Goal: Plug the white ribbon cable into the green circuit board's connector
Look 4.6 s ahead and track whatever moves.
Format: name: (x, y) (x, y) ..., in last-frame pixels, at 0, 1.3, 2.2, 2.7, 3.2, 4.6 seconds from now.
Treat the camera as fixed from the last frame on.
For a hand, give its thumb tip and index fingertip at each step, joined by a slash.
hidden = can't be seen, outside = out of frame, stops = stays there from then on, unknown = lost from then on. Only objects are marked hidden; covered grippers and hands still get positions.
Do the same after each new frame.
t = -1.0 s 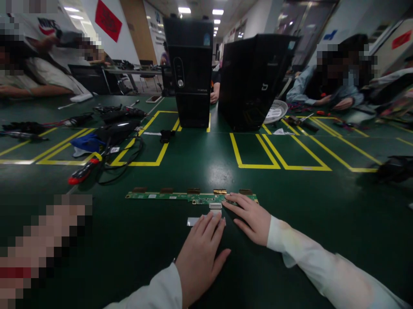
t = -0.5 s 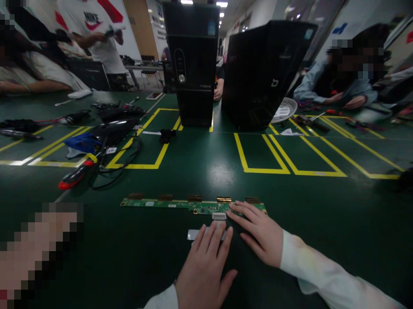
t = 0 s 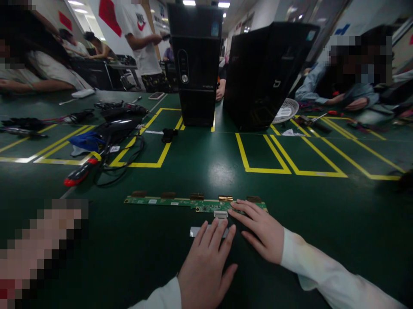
long green circuit board: (196, 203) (196, 206) (192, 219) stops
white ribbon cable: (202, 233) (202, 237) (203, 257) stops
left hand: (236, 263)/(236, 228) (227, 256)/(232, 235) (240, 295)/(233, 252) (243, 297)/(233, 251) (237, 285)/(234, 249) (233, 279)/(241, 264)
right hand: (245, 231)/(230, 212) (237, 230)/(227, 213) (243, 242)/(228, 223) stops

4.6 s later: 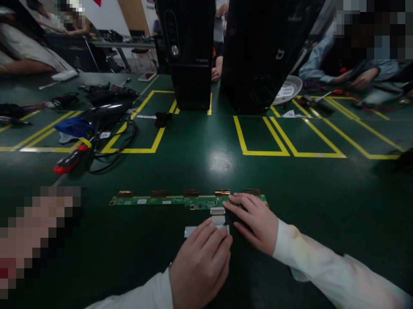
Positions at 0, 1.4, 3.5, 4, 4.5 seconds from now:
long green circuit board: (189, 201) (194, 217) (384, 184) stops
white ribbon cable: (199, 233) (206, 247) (349, 184) (349, 188) (345, 192)
left hand: (227, 252)/(236, 239) (162, 253)/(166, 229) stops
right hand: (237, 222)/(224, 204) (236, 247)/(222, 222) (366, 202)/(373, 196) (368, 198)/(371, 200) (363, 204)/(364, 198)

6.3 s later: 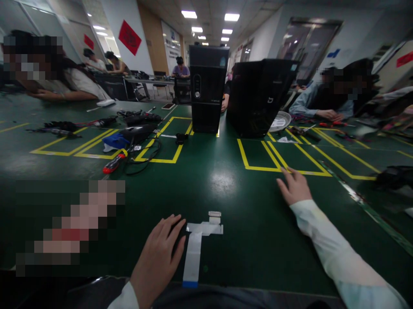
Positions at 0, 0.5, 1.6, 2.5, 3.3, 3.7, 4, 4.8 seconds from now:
long green circuit board: (354, 195) (354, 194) (336, 191) (322, 194) (258, 186) (224, 191) (203, 193) (202, 191)
right hand: (279, 179)/(282, 170) (326, 188)/(336, 191) (323, 194)/(334, 191) (341, 203)/(355, 207) (278, 198)/(278, 187) (241, 204)/(243, 190) (219, 207)/(223, 189) (238, 208)/(232, 197)

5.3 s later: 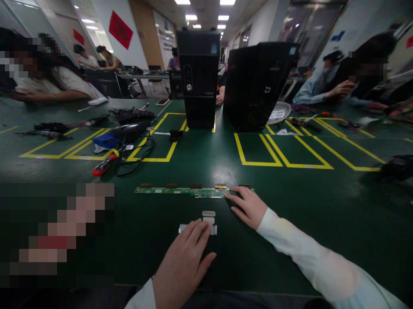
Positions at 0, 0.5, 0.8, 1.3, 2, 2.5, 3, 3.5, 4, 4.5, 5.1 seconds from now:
white ribbon cable: (190, 232) (200, 220) (201, 217) stops
left hand: (211, 252)/(212, 227) (224, 236)/(220, 214) (225, 231)/(221, 210) (224, 228)/(222, 209) (222, 226)/(221, 209) (222, 225)/(221, 206) (221, 223)/(221, 206) (224, 225)/(221, 206) (223, 227)/(224, 210) stops

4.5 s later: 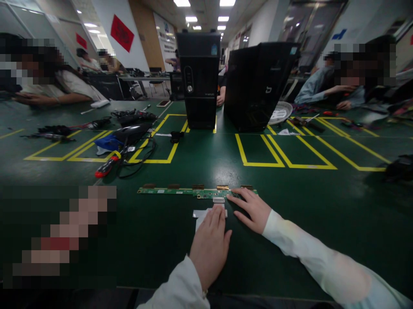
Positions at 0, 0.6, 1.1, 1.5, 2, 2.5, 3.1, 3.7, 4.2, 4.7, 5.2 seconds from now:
white ribbon cable: (201, 219) (201, 218) (200, 219) (200, 222) (199, 227) (198, 228) (198, 227) (199, 227) (201, 225) (201, 229) (202, 230)
left hand: (228, 229)/(226, 211) (227, 230)/(226, 213) (231, 229)/(227, 210) (228, 231)/(227, 212) (229, 237)/(226, 215) (227, 237)/(225, 216) (229, 237)/(225, 214) (230, 236)/(225, 214) (224, 231)/(223, 209) (158, 241)/(158, 222) (158, 240)/(160, 223)
right hand: (236, 211)/(228, 197) (236, 212)/(228, 197) (236, 211)/(228, 197) (237, 214)/(228, 199) (238, 217)/(228, 203) (238, 218)/(228, 202) (238, 218)/(228, 203) (238, 218)/(228, 203) (237, 218)/(228, 202) (236, 218)/(228, 202) (233, 217)/(223, 205)

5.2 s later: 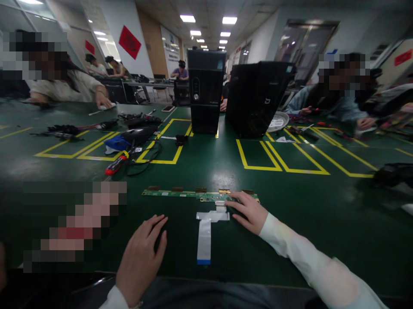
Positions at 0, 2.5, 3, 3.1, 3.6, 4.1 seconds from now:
long green circuit board: (201, 195) (330, 170) stops
white ribbon cable: (205, 226) hidden (341, 193) (341, 193) (342, 201) (303, 197)

